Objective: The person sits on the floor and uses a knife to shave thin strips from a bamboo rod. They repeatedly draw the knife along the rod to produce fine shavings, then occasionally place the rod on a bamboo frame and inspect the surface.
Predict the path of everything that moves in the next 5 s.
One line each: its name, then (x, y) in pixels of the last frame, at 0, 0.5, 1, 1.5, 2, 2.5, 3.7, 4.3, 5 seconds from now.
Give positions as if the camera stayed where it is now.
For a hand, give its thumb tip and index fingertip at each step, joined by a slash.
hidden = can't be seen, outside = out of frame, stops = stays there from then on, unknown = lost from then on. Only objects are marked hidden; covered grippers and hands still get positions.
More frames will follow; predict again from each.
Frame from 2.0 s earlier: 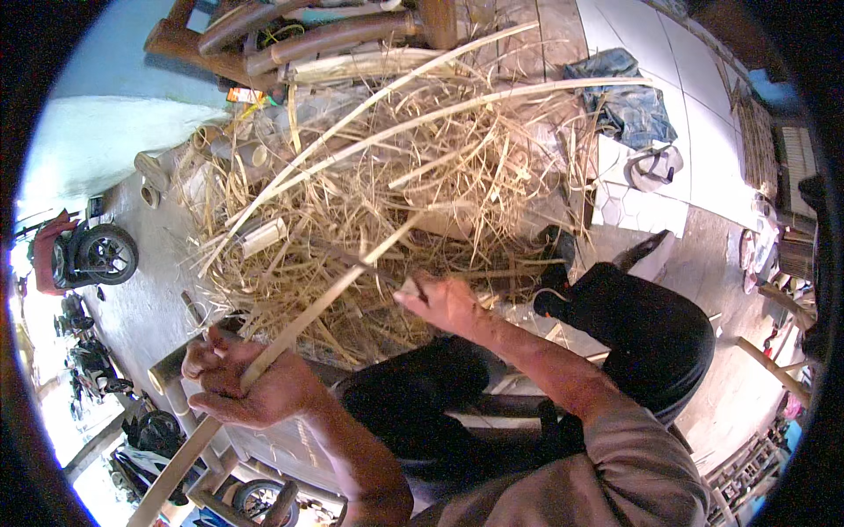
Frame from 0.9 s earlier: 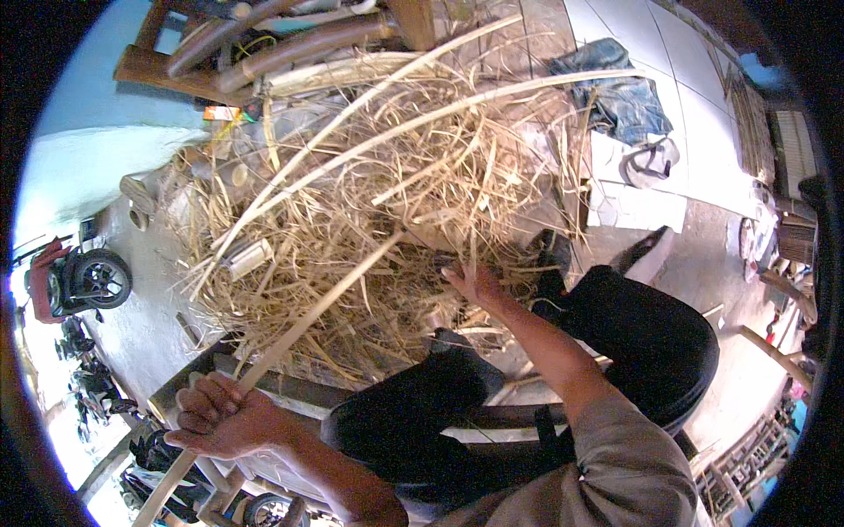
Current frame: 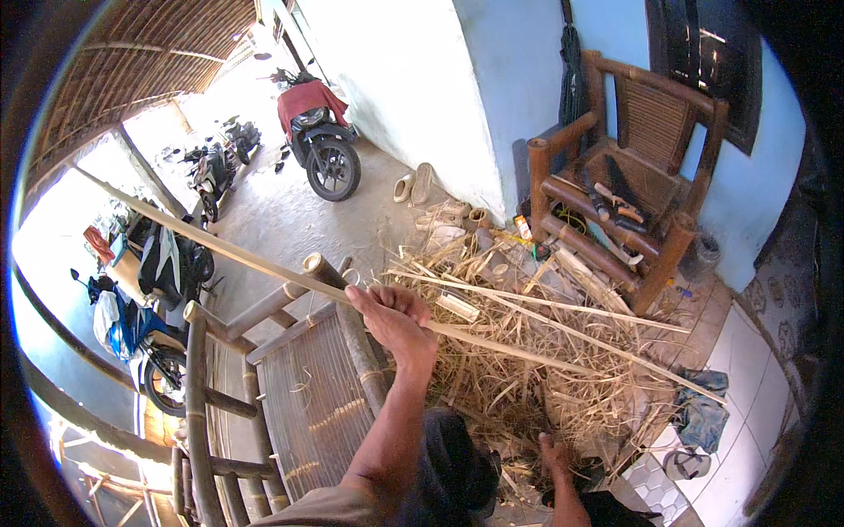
long flat bamboo strip: (346, 298) (491, 394) (569, 459) (669, 285) (461, 294) (374, 319) (406, 362) (450, 333) (420, 320)
long knife with wooden handle: (541, 424) (621, 413) (700, 460) (603, 483) (543, 489) (529, 454) (483, 397) (496, 384) (486, 383)
left hand: (351, 292)/(393, 305) (474, 366)/(491, 387) (555, 470)/(564, 444) (644, 358)/(630, 313) (452, 293)/(482, 315) (367, 307)/(419, 330) (322, 320)/(369, 345) (379, 293)/(410, 323) (351, 257)/(375, 292)
right hand: (540, 436)/(552, 447) (602, 455)/(571, 457) (670, 502)/(641, 495) (575, 508)/(579, 502) (523, 517)/(535, 506) (516, 476)/(527, 474) (487, 422)/(499, 425) (480, 406)/(494, 404) (494, 404)/(507, 405)

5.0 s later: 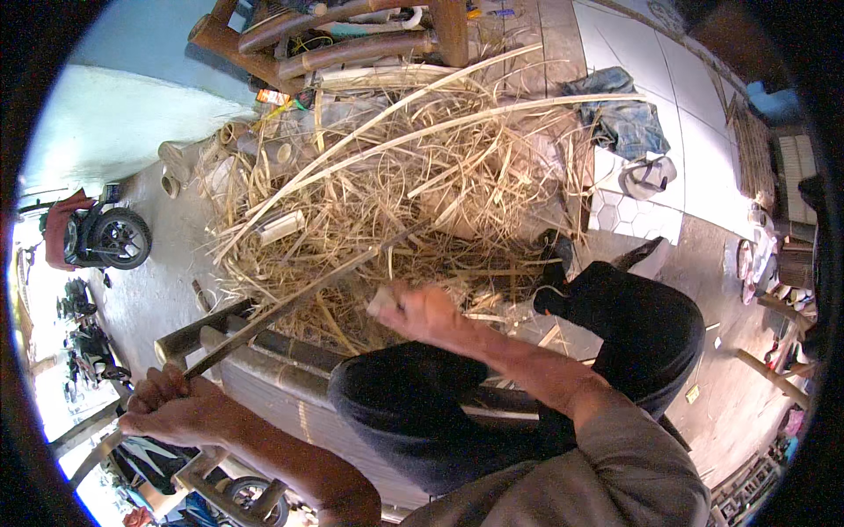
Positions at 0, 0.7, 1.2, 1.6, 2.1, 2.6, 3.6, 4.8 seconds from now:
long flat bamboo strip: (211, 360) (212, 350) (155, 414) (200, 501) (197, 493) (205, 459) (230, 351) outside
long knife with wooden handle: (359, 287) (450, 249) (450, 268) (275, 392) (254, 385) (299, 376) (396, 253) (240, 413)
left hand: (116, 420)/(157, 405) (117, 409)/(147, 387) (127, 450)/(132, 412) (173, 491)/(227, 480) (161, 479)/(209, 472) (153, 462)/(198, 464) (116, 427)/(156, 435) outside
right hand: (387, 299)/(403, 282) (466, 260)/(482, 257) (451, 294)/(460, 275) (351, 436)/(371, 400) (341, 418)/(358, 377) (349, 402)/(355, 364) (425, 268)/(439, 268) (326, 458)/(340, 416)

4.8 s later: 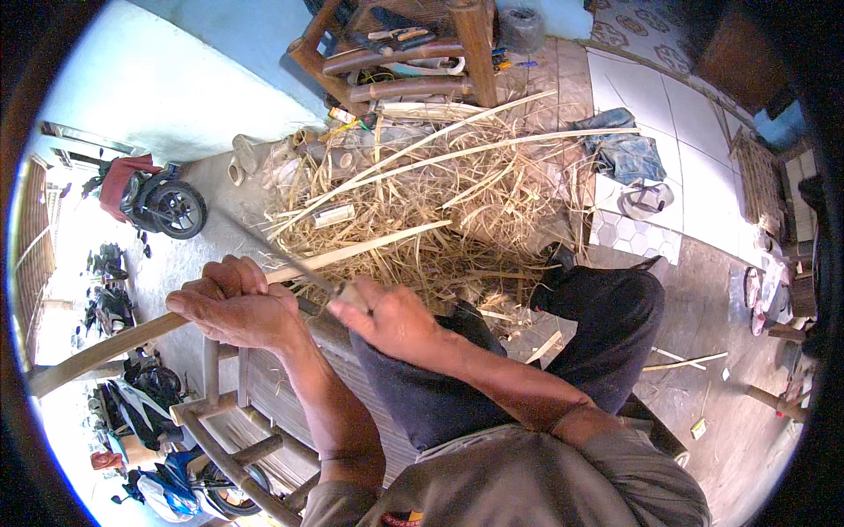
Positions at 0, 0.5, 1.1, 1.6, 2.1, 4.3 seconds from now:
long flat bamboo strip: (218, 300) (211, 311) (212, 326) (224, 303) (218, 308) (310, 219)
long knife with wooden handle: (290, 261) (385, 251) (441, 256) (297, 264) (359, 265) (384, 245)
left hand: (163, 296)/(221, 305) (163, 311)/(208, 312) (189, 305)/(223, 316) (206, 265)/(253, 260) (178, 296)/(221, 299) (220, 212)/(260, 227)
right hand: (337, 312)/(356, 294) (418, 284)/(427, 276) (446, 268)/(460, 280) (362, 320)/(377, 305) (394, 301)/(411, 288) (408, 269)/(414, 257)

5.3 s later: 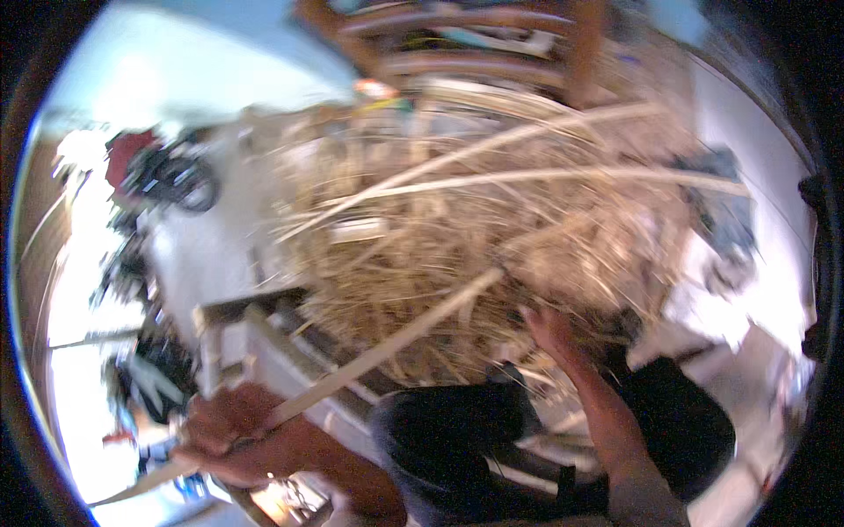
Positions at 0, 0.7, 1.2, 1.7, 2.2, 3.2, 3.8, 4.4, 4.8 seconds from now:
long flat bamboo strip: (297, 404) (313, 398) (328, 376) (329, 366) (323, 362) (233, 415) (270, 383) (222, 390) (200, 414)
long knife with wooden handle: (514, 287) (442, 296) (488, 285) (507, 281) (529, 296) (335, 361) (465, 314) (525, 293) (506, 309)
left hand: (170, 450)/(221, 445) (178, 456)/(222, 458) (170, 435)/(208, 445) (163, 431)/(196, 442) (158, 418)/(193, 426) (178, 438)/(230, 420) (173, 419)/(225, 411) (181, 407)/(226, 386) (209, 420)/(236, 397)
right hand: (514, 308)/(521, 312) (491, 328)/(508, 323) (493, 315)/(510, 315) (506, 312)/(520, 311) (528, 314)/(544, 320) (401, 410)/(419, 385) (485, 337)/(505, 340) (538, 310)/(553, 301) (513, 330)/(522, 333)

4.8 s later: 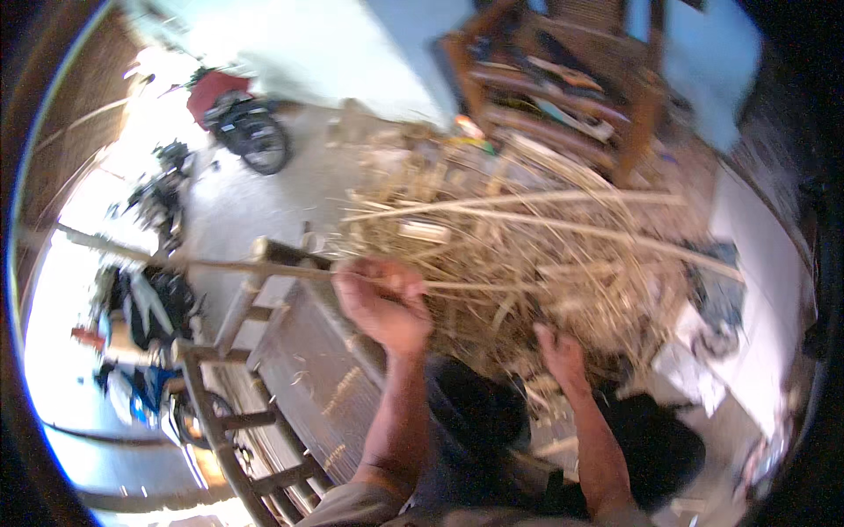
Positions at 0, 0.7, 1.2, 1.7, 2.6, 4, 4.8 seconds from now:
long flat bamboo strip: (316, 274) (373, 274) (398, 265) (298, 262) (263, 349) (232, 398) (339, 467)
long knife with wooden handle: (537, 314) (511, 311) (527, 300) (546, 309) hidden hidden hidden
left hand: (324, 282)/(364, 270) (309, 276)/(363, 280) (292, 248)/(344, 267) (302, 266)/(346, 267) (240, 345)/(252, 339) (234, 402)/(246, 401) (383, 509)/(397, 511)
right hand: (540, 328)/(542, 339) (512, 337)/(518, 328) (527, 324)/(534, 334) (556, 323)/(568, 320) (460, 375)/(475, 360) (327, 465)/(342, 452) (383, 449)/(395, 453)

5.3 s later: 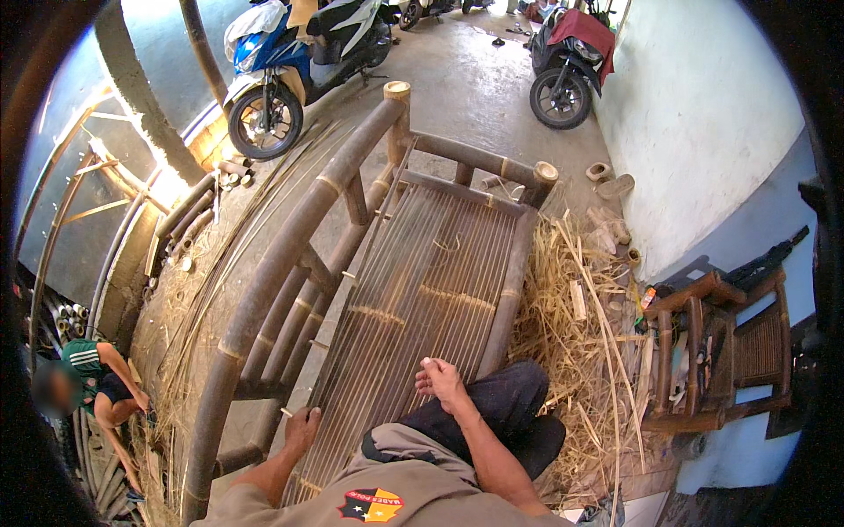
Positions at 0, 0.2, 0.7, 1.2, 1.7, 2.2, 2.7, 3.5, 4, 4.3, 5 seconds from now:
long flat bamboo strip: (340, 323) (340, 326) (431, 324) (422, 327) (443, 324) (425, 312) (445, 328) (416, 322) (340, 336) (345, 320) (356, 313)
left hand: (317, 410)/(312, 417) (311, 413)/(306, 422) (332, 436)/(325, 437) (381, 399)/(375, 408) (381, 415)/(372, 426) (383, 401)/(375, 413) (380, 417)/(379, 426) (376, 398)/(366, 407) (333, 351)/(333, 358) (347, 312)/(347, 311) (360, 301)/(364, 309)
right hand: (426, 358)/(420, 369) (424, 356)/(418, 368) (453, 297)/(439, 306) (426, 312)/(422, 319) (512, 221)/(511, 243) (482, 270)/(483, 278) (507, 237)/(511, 252) (427, 317)/(434, 326) (456, 368)/(457, 381) stops

